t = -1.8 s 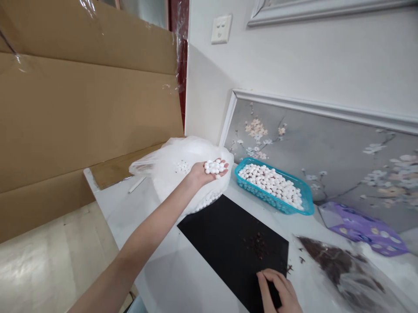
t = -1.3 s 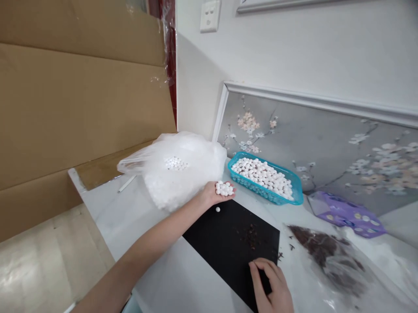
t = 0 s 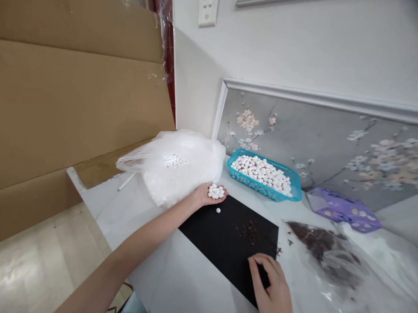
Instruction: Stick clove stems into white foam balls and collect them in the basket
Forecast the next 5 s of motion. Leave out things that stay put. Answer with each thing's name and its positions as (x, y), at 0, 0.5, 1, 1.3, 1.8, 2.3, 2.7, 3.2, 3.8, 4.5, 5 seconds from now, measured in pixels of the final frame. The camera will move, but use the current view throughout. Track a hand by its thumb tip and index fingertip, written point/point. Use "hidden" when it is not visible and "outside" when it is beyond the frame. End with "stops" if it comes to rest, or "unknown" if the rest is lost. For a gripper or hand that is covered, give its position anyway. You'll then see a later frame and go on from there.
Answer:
handful of white foam balls: (216, 191) (216, 193) (217, 193) (216, 196) (216, 200) (215, 204) (214, 201) (215, 201) (223, 192) stops
left hand: (215, 187)/(223, 185) (216, 188)/(223, 186) (218, 182)/(223, 184) (220, 183)/(224, 184) (221, 188)/(227, 192) (216, 187)/(221, 189) (212, 184)/(216, 183) (214, 183)/(216, 183) (219, 188)/(221, 191) (226, 232)/(235, 236) (219, 220)/(222, 221)
right hand: (254, 260)/(252, 264) (252, 260)/(251, 264) (223, 202)/(231, 192) (218, 181)/(215, 184) (226, 185)/(220, 187) (225, 186)/(218, 187) (228, 185)/(219, 187) (228, 185)/(220, 188) (266, 232)/(264, 227) (254, 233)/(251, 230) (254, 228)/(250, 229)

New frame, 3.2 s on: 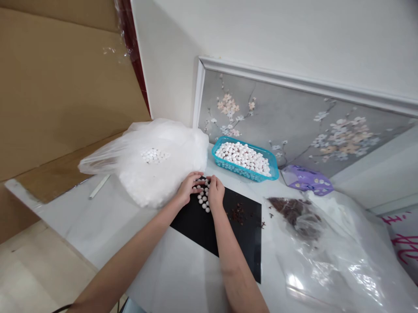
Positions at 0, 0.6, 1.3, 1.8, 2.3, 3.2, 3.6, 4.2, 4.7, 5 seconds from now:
handful of white foam balls: (204, 194) (211, 183) stops
white foam ball: hidden hidden (211, 201) (211, 201) (214, 203) (218, 213) stops
left hand: (200, 176)/(203, 175) (206, 181)/(209, 184) (218, 223)/(227, 225) (209, 212)/(213, 212) (212, 205)/(210, 204) (216, 214)/(215, 214) (216, 214)/(214, 216) (215, 215)/(214, 216) (217, 214)/(216, 214) (217, 213)/(217, 212)
right hand: (215, 176)/(206, 179) (253, 215)/(251, 210) (242, 217)/(239, 214) (242, 213)/(239, 214) (240, 211)/(239, 214) (225, 212)/(221, 214) (222, 216)/(218, 215) (220, 220)/(215, 217) (229, 216)/(226, 213) (247, 223)/(245, 220)

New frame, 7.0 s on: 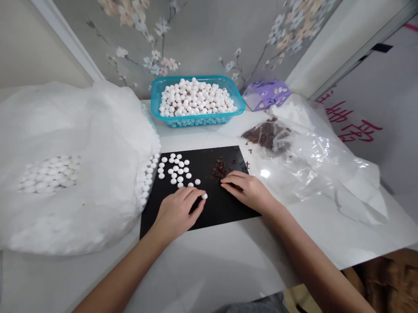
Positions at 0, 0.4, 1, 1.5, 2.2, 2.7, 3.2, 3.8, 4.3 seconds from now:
white foam ball: (204, 197) (205, 196) (204, 193) (203, 193) (205, 194) (204, 193) (209, 181) stops
white foam ball: (191, 184) (191, 184) (191, 184) (191, 184) (191, 184) (191, 184) (191, 184) (193, 186) (202, 195)
left hand: (202, 200)/(204, 195) (202, 199)/(204, 195) (202, 197)/(201, 194) (202, 196)/(201, 196) (203, 197)/(200, 198) (203, 197)/(201, 196) (196, 191)/(194, 185) (192, 189)/(190, 186) (202, 198)/(202, 195)
right hand: (225, 185)/(221, 185) (226, 182)/(225, 184) (210, 192)/(207, 195) (210, 194)/(205, 196) (211, 199)/(204, 198) (212, 197)/(207, 195) (219, 182)/(211, 179) (217, 193)/(209, 192) (215, 191)/(212, 191)

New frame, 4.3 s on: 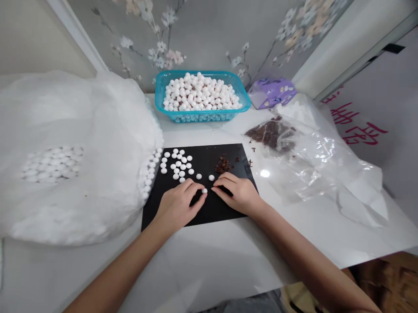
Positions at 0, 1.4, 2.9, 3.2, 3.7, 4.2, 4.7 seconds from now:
white foam ball: (204, 190) (204, 190) (206, 182) stops
left hand: (203, 194)/(203, 190) (204, 194)/(201, 194) (185, 185)/(188, 181) (183, 182)/(185, 179) (181, 181)/(187, 179) (176, 179)/(184, 176) (177, 174)/(176, 169)
right hand: (216, 187)/(214, 187) (211, 192)/(207, 193) (227, 174)/(223, 176) (227, 176)/(225, 178) (230, 176)/(229, 175) (229, 175)/(230, 175) (228, 176)/(226, 174)

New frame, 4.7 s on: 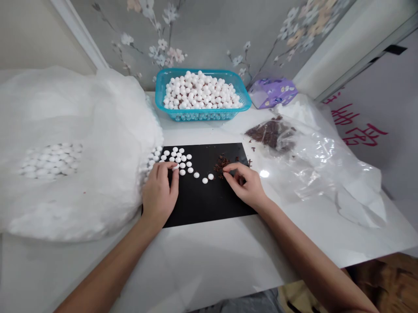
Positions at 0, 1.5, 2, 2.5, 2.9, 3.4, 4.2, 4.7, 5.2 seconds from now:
white foam ball: (175, 168) (206, 193) (207, 190) (206, 191) (206, 190) (207, 191) (203, 185) (198, 180) (198, 180)
white foam ball: hidden hidden hidden hidden hidden hidden (176, 169) (179, 170) (204, 193)
left hand: (176, 172)/(176, 167) (205, 195)/(207, 193) (204, 194)/(205, 193) (203, 194)/(206, 195) (202, 194)/(205, 196) (202, 195)/(205, 197) (197, 186)/(196, 183) (179, 174)/(180, 168) (202, 195)/(204, 183)
right hand: (227, 175)/(225, 173) (223, 182)/(220, 182) (214, 188)/(210, 189) (213, 192)/(208, 191) (214, 195)/(208, 195) (216, 197)/(209, 198) (228, 172)/(227, 174) (228, 175)/(227, 177) (217, 187)/(213, 191)

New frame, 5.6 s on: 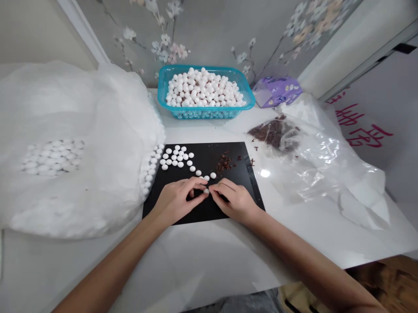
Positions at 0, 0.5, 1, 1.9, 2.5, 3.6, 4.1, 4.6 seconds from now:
white foam ball: (198, 172) (198, 172) (198, 172) (199, 171) (202, 155) (202, 154) hidden hidden
left hand: (205, 194)/(205, 185) (204, 195)/(204, 191) (205, 194)/(203, 191) (192, 179)/(198, 170) (194, 179)/(195, 177) (188, 177)/(189, 173) (193, 177)/(195, 170) (192, 177)/(193, 176)
right hand: (216, 191)/(210, 194) (217, 197)/(208, 198) (219, 197)/(208, 197) (227, 172)/(223, 172) (227, 174)/(223, 175) (212, 158)/(210, 160) (207, 164)/(204, 166) (200, 171)/(197, 172)

